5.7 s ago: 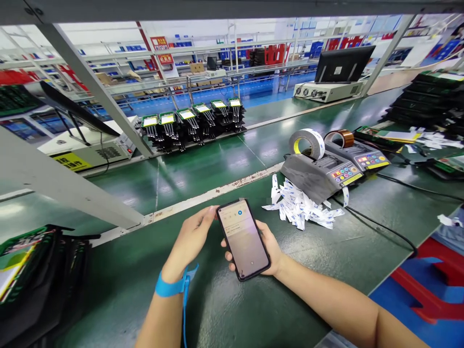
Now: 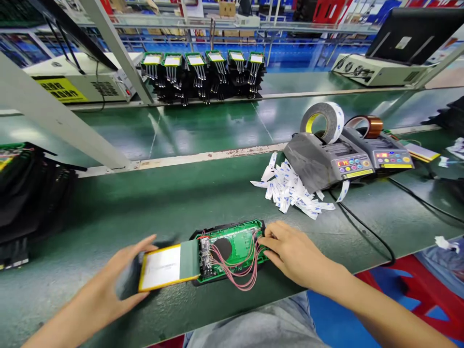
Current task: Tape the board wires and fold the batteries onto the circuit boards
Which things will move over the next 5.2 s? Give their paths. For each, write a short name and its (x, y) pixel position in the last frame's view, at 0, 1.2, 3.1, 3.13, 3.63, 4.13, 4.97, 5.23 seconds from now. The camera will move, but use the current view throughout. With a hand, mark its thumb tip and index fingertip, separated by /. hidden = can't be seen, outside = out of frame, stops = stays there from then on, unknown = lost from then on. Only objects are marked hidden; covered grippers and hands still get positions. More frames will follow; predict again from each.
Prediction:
left hand: (147, 281)/(149, 240) (220, 228)/(220, 238) (224, 275)/(231, 253) (223, 276)/(230, 260) (202, 271)/(228, 266) (221, 274)/(236, 268) unknown
right hand: (266, 248)/(262, 248) (260, 249)/(257, 252) (257, 255)/(256, 259) (258, 254)/(255, 260) (267, 269)/(256, 258) (261, 269)/(263, 260) (342, 198)/(340, 192) (359, 185)/(355, 194)

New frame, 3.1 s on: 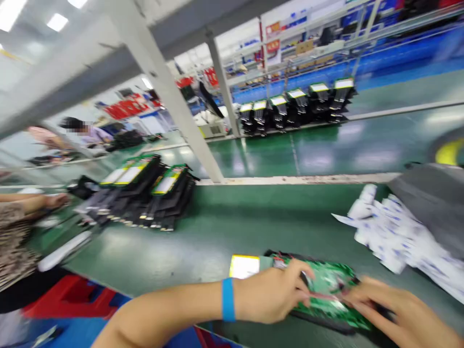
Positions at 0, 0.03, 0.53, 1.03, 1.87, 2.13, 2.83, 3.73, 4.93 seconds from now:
green circuit board in black housing: (313, 288) (313, 286) (310, 275) (308, 276) hidden hidden (305, 277) stops
tape strip with white printed backing: hidden hidden hidden hidden outside outside (325, 290) (321, 280) (322, 278)
left hand: (306, 300)/(313, 281) (304, 300)/(311, 288) (282, 285)/(307, 295) (300, 299)/(316, 302) unknown
right hand: (345, 301)/(341, 305) (346, 300)/(341, 306) (363, 326)/(344, 303) (353, 321)/(355, 313) outside outside (324, 294)/(316, 279) (310, 265)/(303, 229) (352, 284)/(372, 291)

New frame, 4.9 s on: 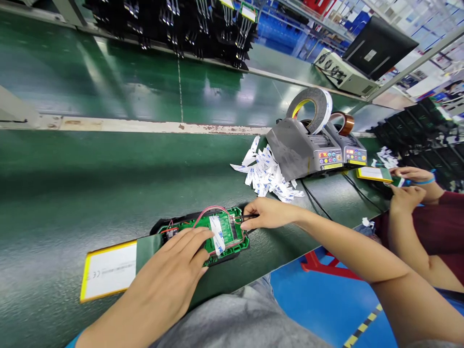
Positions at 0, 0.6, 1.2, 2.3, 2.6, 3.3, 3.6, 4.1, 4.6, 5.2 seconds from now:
right hand: (240, 229)/(251, 227) (241, 230)/(241, 220) (242, 231)/(239, 223) (230, 231)/(225, 232) (211, 223)/(217, 227) (208, 226)/(216, 224) (209, 229)/(216, 230) (206, 226)/(212, 231) (211, 235)/(212, 236) (214, 238)/(218, 242)

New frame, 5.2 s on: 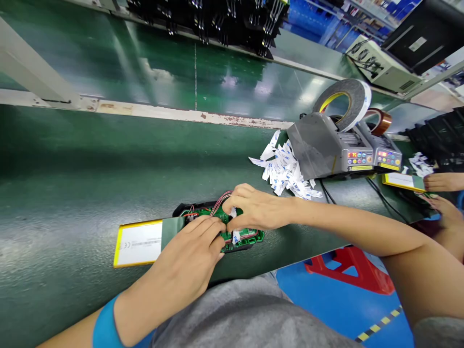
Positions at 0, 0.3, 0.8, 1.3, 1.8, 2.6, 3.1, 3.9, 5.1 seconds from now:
green circuit board in black housing: (220, 227) (220, 228) (221, 228) (220, 227) (222, 224) (231, 230) (225, 229) (224, 228) (221, 227)
tape strip with white printed backing: (235, 226) (236, 223) (237, 223) (234, 214) (245, 183) hidden hidden hidden hidden
left hand: (221, 248)/(225, 247) (221, 248)/(226, 247) (221, 248)/(226, 246) (221, 248)/(225, 248) (222, 248)/(225, 249) (222, 213)/(227, 213) (200, 222)/(226, 215) (204, 218)/(225, 211) (203, 222)/(219, 217)
right hand: (232, 226)/(234, 231) (234, 228)/(236, 235) (236, 230)/(240, 237) (238, 211)/(239, 216) (257, 169)/(256, 174) (250, 214)/(242, 199) (250, 206)/(241, 202) (251, 205)/(243, 201) (238, 230)/(232, 211)

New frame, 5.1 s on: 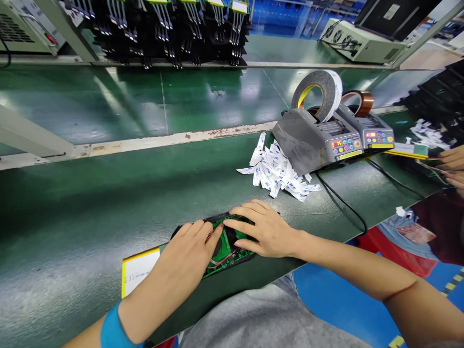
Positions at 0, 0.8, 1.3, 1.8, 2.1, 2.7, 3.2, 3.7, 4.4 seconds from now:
green circuit board in black housing: (218, 245) (213, 249) (214, 259) (220, 251) (219, 248) (220, 246) (227, 244) (223, 244) (222, 244)
silver battery pack with yellow edges: (145, 271) (151, 273) (152, 312) (217, 275) (232, 252) (240, 241) (236, 240) (237, 240) (230, 243)
left hand: (200, 242)/(217, 232) (159, 282)/(152, 238) (145, 326)/(127, 248) (197, 246)/(203, 252) (199, 243)/(203, 249) (203, 266)/(206, 234) (201, 260)/(202, 245) (200, 259)/(202, 240) (197, 263)/(200, 222)
right hand: (234, 244)/(227, 225) (225, 255)/(224, 226) (181, 324)/(163, 236) (214, 299)/(215, 233) (244, 274)/(250, 216) (248, 268)/(256, 214) (241, 271)/(248, 218) (247, 254)/(233, 234) (235, 265)/(224, 238)

